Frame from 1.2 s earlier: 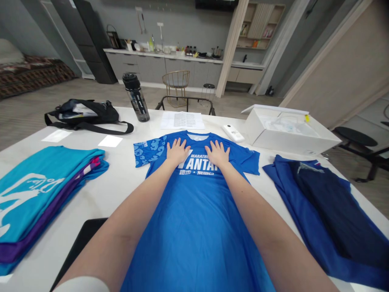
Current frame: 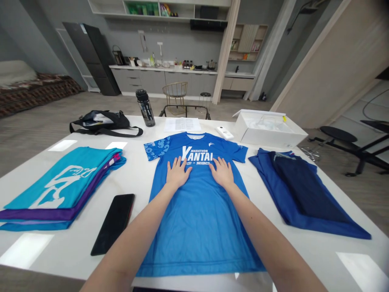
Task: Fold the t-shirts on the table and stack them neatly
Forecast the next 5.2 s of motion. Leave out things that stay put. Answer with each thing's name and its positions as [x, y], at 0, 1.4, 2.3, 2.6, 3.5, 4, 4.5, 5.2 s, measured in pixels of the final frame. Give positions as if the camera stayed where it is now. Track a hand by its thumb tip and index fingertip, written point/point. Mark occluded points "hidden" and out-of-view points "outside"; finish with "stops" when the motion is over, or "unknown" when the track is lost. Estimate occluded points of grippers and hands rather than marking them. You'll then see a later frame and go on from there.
blue Yantai marathon t-shirt: [198, 191] [198, 191] [198, 191] [198, 191] [198, 191] [198, 191] [195, 202] [196, 199]
left hand: [191, 167]/[187, 158] [181, 242]/[181, 217] [172, 250]/[170, 224] [175, 249]/[173, 222] [186, 222]/[185, 204] [240, 262]/[242, 248] outside/[273, 278] [235, 255]/[246, 252]
right hand: [210, 164]/[213, 159] [229, 236]/[225, 214] [232, 247]/[232, 222] [232, 248]/[231, 222] [224, 219]/[223, 203] [230, 173]/[231, 167] [244, 151]/[241, 146] [235, 134]/[236, 134]

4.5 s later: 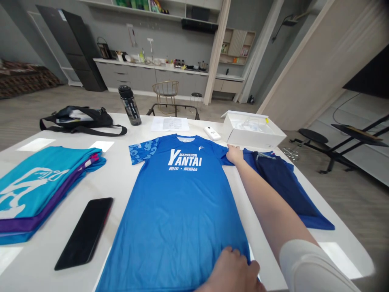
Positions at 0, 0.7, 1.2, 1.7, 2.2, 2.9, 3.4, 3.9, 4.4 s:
blue Yantai marathon t-shirt: [181, 203] [175, 197] [170, 199] [167, 199] [164, 201] [167, 198] [164, 204] [160, 209] [157, 205]
left hand: [265, 291]/[251, 274] [214, 255]/[225, 252] unknown
right hand: [229, 151]/[227, 146] [220, 135]/[222, 134] [186, 129]/[187, 126] [189, 142]/[187, 141] [185, 155]/[187, 149] [188, 145]/[191, 140] [177, 168]/[178, 160] [177, 155]/[181, 148] [167, 162]/[167, 156]

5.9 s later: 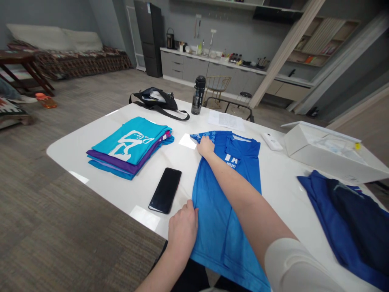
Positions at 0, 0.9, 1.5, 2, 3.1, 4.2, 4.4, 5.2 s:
blue Yantai marathon t-shirt: [226, 193] [239, 195] [240, 194] [240, 196] [241, 196] [245, 200] [246, 199] [249, 205]
left hand: [195, 209]/[192, 211] [208, 222]/[210, 211] [218, 237]/[224, 233] [239, 250]/[243, 240] [245, 218]/[245, 201] [248, 229]/[247, 212] [246, 238]/[246, 220] outside/[249, 272]

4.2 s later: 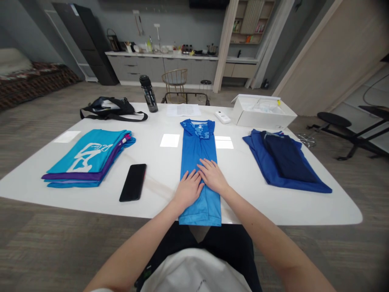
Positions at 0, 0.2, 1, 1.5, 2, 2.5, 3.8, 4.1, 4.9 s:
blue Yantai marathon t-shirt: [199, 166] [199, 165] [200, 168] [200, 170] [200, 171] [200, 173] [201, 158] [200, 153] [200, 151]
left hand: [204, 185]/[204, 174] [202, 191]/[203, 179] [198, 229]/[206, 211] [185, 224]/[200, 215] [183, 220]/[198, 215] [183, 220]/[198, 217] [199, 136]/[198, 139] [198, 128]/[196, 132] [194, 134]/[197, 130]
right hand: [200, 171]/[197, 164] [203, 178]/[198, 173] [210, 218]/[200, 211] [217, 226]/[200, 217] [215, 221]/[200, 216] [213, 224]/[200, 218] [206, 138]/[203, 140] [206, 131]/[204, 133] [203, 131]/[204, 129]

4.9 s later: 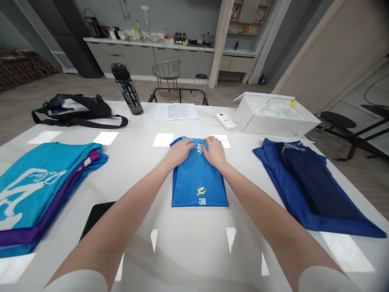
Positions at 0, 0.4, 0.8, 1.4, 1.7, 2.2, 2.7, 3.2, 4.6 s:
blue Yantai marathon t-shirt: [199, 174] [199, 175] [200, 175] [201, 182] [201, 185] [201, 185] [200, 183] [200, 183] hidden
left hand: [190, 148]/[194, 142] [197, 154]/[198, 146] [196, 169]/[201, 161] [203, 202]/[207, 186] [204, 213]/[206, 192] [190, 200]/[191, 185] [185, 155]/[173, 145] [188, 153]/[185, 151] unknown
right hand: [202, 144]/[203, 141] [199, 151]/[200, 143] [202, 166]/[199, 156] [205, 192]/[201, 180] [204, 207]/[204, 186] [217, 200]/[215, 187] [213, 153]/[225, 146] [210, 153]/[213, 152] unknown

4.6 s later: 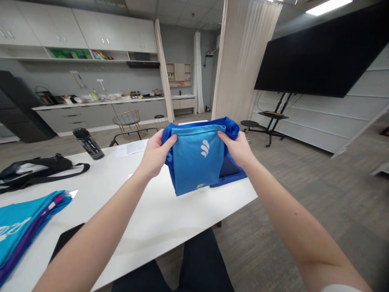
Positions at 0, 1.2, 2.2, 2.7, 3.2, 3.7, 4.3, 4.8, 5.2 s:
blue Yantai marathon t-shirt: [198, 157] [215, 156] [143, 165] stops
turquoise t-shirt with white print: [21, 217] hidden outside outside outside outside outside [82, 176] [121, 177]
left hand: [178, 136]/[177, 134] [200, 150]/[198, 149] [35, 218]/[30, 214] [3, 220]/[9, 222] [14, 223]/[24, 227] [7, 226]/[17, 224] outside [20, 159]/[28, 156] [113, 149]/[115, 149]
right hand: [218, 131]/[217, 132] [218, 147]/[222, 142] [103, 200]/[104, 203] [96, 207]/[98, 210] [103, 206]/[103, 209] [46, 211]/[39, 205] [39, 179]/[26, 181] [138, 147]/[136, 145] [164, 166]/[164, 158]

